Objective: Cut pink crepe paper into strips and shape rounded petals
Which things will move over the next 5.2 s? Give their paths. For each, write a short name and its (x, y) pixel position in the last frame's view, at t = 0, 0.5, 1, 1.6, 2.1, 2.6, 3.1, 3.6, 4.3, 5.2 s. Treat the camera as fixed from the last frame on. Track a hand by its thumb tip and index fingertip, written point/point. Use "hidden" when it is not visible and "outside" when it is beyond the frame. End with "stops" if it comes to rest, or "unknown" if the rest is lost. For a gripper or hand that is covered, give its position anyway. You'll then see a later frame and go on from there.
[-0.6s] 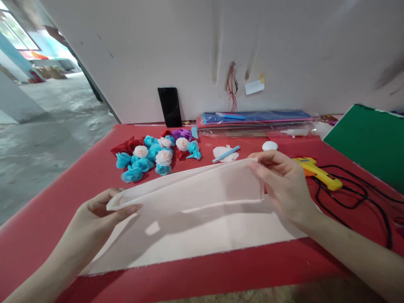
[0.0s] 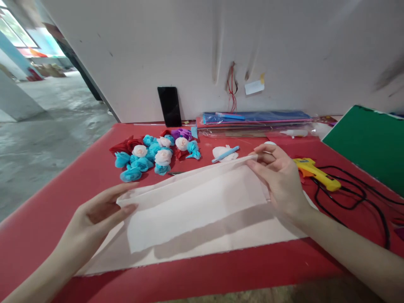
folded pale pink crepe paper: (196, 205) (195, 224) (195, 237) (203, 214) (190, 186) (232, 179) (226, 183) (227, 192) (223, 179) (259, 228)
left hand: (136, 211)/(132, 189) (137, 249)/(141, 235) (149, 272)/(133, 266) (163, 226)/(163, 218) (154, 186)/(149, 186) (197, 172)/(209, 190) (193, 180)/(206, 181) (216, 184)/(213, 197) (197, 163)/(198, 165) (189, 137)/(230, 183)
right hand: (249, 162)/(257, 153) (242, 166)/(244, 158) (233, 176)/(235, 169) (246, 167)/(249, 161) (242, 167)/(242, 165) (230, 177)/(237, 177) (263, 138)/(263, 143) (243, 164)/(250, 168) (246, 144)/(249, 149) (240, 141)/(239, 143)

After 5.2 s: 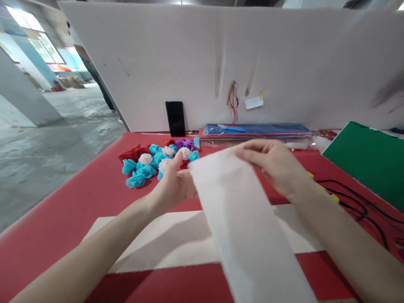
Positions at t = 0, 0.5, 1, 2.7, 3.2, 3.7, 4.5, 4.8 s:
folded pale pink crepe paper: (246, 236) (226, 249) (183, 217) (171, 204) (171, 208) (174, 209) (197, 258) (200, 275)
left hand: (188, 151)/(224, 192) (205, 198)/(191, 212) (143, 209)/(139, 222) unknown
right hand: (233, 155)/(232, 157) (202, 196)/(203, 198) (214, 204)/(219, 205) (225, 187)/(221, 188) (227, 186)/(223, 186) (229, 177)/(229, 187) (212, 189)/(208, 188) (153, 244)/(166, 229)

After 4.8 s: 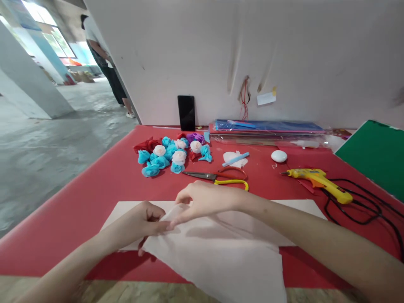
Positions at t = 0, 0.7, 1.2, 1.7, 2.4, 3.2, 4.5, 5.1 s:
folded pale pink crepe paper: (218, 257) (228, 257) (220, 256) (213, 250) (182, 157) (201, 229) (203, 230) (207, 230)
pale pink paper rose: (179, 157) (179, 157) (179, 157) (179, 157) (179, 157) (179, 157) (183, 159) (223, 187)
left hand: (176, 229)/(151, 235) (178, 222)/(170, 236) (175, 220)/(165, 236) (168, 207)/(160, 224) (169, 199)/(170, 182) (174, 165)/(174, 165) (186, 156)/(183, 150) (222, 184)/(227, 164)
right hand: (176, 226)/(186, 214) (172, 221)/(178, 217) (192, 187)/(196, 191) (184, 193)/(180, 197) (202, 107)/(197, 114) (257, 210)/(255, 208) (237, 183)/(233, 191) (233, 188)/(221, 180)

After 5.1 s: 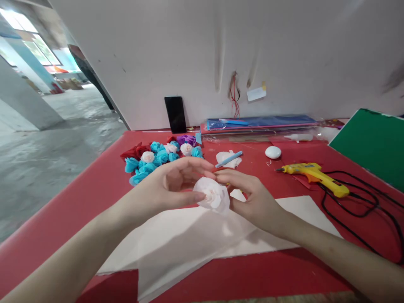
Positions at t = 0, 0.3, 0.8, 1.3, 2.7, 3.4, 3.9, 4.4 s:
pale pink paper rose: (211, 194) (208, 196) (228, 179) (231, 179) (203, 170) (209, 171) (213, 183) (212, 191)
scissors with red and yellow handles: (209, 182) (209, 182) (209, 182) (209, 182) (209, 182) (209, 182) (209, 182) (216, 169)
left hand: (207, 193)/(212, 170) (202, 184)/(205, 160) (208, 177)/(214, 184) (217, 188)/(218, 192) (209, 181)/(208, 173) (205, 178)/(204, 185) (212, 194)/(214, 190) (214, 199)/(216, 195)
right hand: (222, 195)/(208, 187) (219, 198)/(207, 198) (225, 190)/(220, 179) (224, 192)/(225, 183) (221, 200)/(213, 194) (224, 190)/(222, 186) (238, 187)/(219, 174) (237, 185)/(221, 165)

